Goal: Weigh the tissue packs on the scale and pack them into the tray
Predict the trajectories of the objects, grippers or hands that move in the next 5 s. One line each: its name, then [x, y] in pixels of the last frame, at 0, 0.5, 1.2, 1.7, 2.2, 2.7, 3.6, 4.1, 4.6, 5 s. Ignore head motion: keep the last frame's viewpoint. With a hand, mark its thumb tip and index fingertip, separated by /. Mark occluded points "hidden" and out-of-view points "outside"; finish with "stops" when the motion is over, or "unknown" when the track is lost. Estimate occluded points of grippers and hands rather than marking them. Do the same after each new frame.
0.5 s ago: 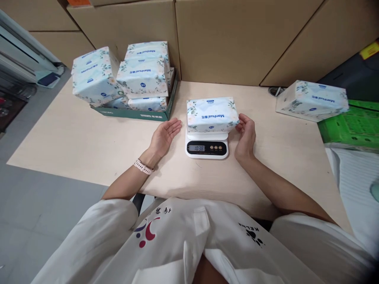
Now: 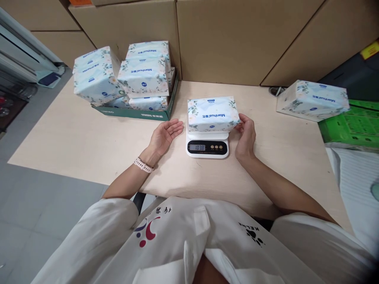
white floral tissue pack: [213, 114] [213, 114] [213, 114] [213, 114] [213, 114] [213, 114] [125, 40] [127, 47] stops
white floral tissue pack: [313, 101] [313, 101] [313, 101] [313, 101] [313, 101] [313, 101] [313, 101] [313, 101] [313, 101] [302, 98]
left hand: [169, 121]/[177, 121] [170, 122]/[177, 122] [171, 123]/[177, 122] [171, 122]/[177, 122] [173, 123]/[179, 122] [188, 129]/[187, 118] [114, 55]/[97, 45] [136, 73]/[106, 32] [302, 68]/[288, 70] [299, 82]/[282, 86]
right hand: [251, 118]/[237, 115] [248, 118]/[235, 116] [244, 119]/[233, 119] stops

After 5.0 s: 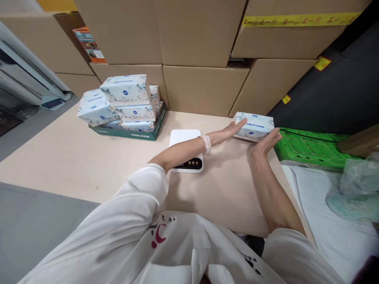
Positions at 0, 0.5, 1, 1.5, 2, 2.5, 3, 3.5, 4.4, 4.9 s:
white floral tissue pack: [254, 127] [187, 134] stops
left hand: [246, 116]/[240, 118] [164, 139]/[175, 128] [153, 139]/[160, 139] [155, 140]/[159, 140] [155, 140]/[159, 140] [155, 140]/[158, 140] [154, 140]/[158, 140] [157, 140]/[170, 137] [159, 141]/[169, 135] [158, 140]/[166, 135]
right hand: [282, 129]/[271, 132] [211, 137]/[206, 140] [222, 135]/[214, 137] [221, 135]/[213, 136] [222, 134]/[211, 136] [221, 134]/[210, 136] [223, 135]/[211, 137] [214, 142]/[212, 135] [213, 145]/[215, 133] [215, 144]/[219, 134]

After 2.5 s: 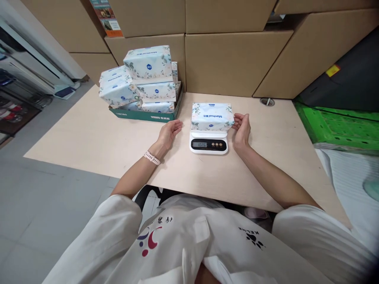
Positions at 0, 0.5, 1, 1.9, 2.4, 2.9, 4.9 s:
white floral tissue pack: [212, 116] [212, 116] [212, 116] [212, 116] [212, 116] [202, 114] [105, 70]
left hand: [176, 122]/[179, 122] [175, 122]/[178, 122] [181, 119]/[192, 119] [183, 121]/[190, 117] [181, 121]/[186, 116] [179, 114]/[177, 106] [67, 74]/[82, 64]
right hand: [251, 111]/[234, 116] [254, 113]/[235, 117] [244, 121]/[237, 115] [241, 124]/[240, 114] [243, 123]/[245, 114] [215, 130]/[218, 114] [162, 90]/[160, 74]

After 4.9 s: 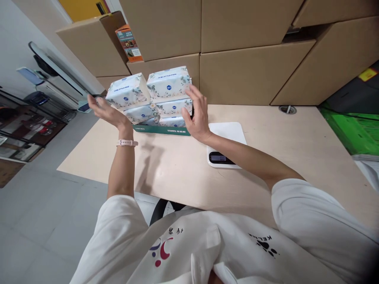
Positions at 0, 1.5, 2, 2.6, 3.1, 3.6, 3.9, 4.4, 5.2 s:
white floral tissue pack: [169, 84] [186, 80] [231, 129] stops
left hand: [99, 99]/[110, 88] [170, 97]/[162, 104] [218, 142]/[208, 140] [198, 132]/[202, 131] [193, 130]/[202, 131] stops

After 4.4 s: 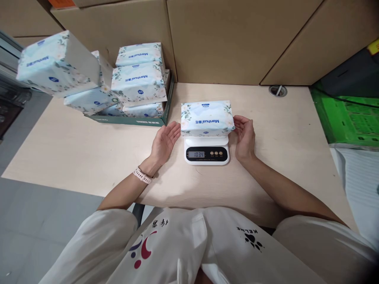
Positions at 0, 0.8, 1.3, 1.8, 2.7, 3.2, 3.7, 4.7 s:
white floral tissue pack: [207, 118] [207, 118] [207, 118] [207, 118] [207, 118] [265, 114] [305, 112] [302, 112]
white floral tissue pack: [139, 84] [139, 84] [139, 84] [139, 84] [139, 84] [139, 84] [139, 84] [180, 101]
left hand: [165, 123]/[177, 122] [165, 124]/[176, 123] [166, 124]/[176, 123] [166, 124]/[176, 123] [161, 123]/[169, 123] [236, 134]/[236, 120] [291, 99]/[288, 89] [163, 125]/[161, 101]

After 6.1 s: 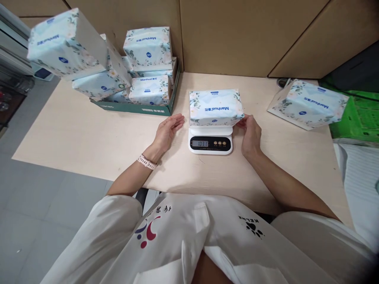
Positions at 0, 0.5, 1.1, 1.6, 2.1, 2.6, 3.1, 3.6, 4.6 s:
white floral tissue pack: [216, 107] [216, 107] [216, 107] [216, 107] [216, 107] [216, 107] [216, 107] [216, 107] [264, 90]
left hand: [177, 118]/[181, 116] [178, 119]/[181, 117] [178, 120]/[182, 118] [176, 118]/[180, 117] [173, 115]/[175, 114] [171, 115]/[172, 111] [174, 114]/[174, 113] [169, 108]/[177, 106] [254, 92]/[251, 72]
right hand: [252, 114]/[235, 115] [250, 114]/[234, 116] [248, 114]/[233, 119] [250, 112]/[235, 114] [247, 109]/[240, 107] [242, 111]/[237, 106] [253, 115]/[246, 114] [259, 112]/[248, 108] [322, 103]/[321, 97]

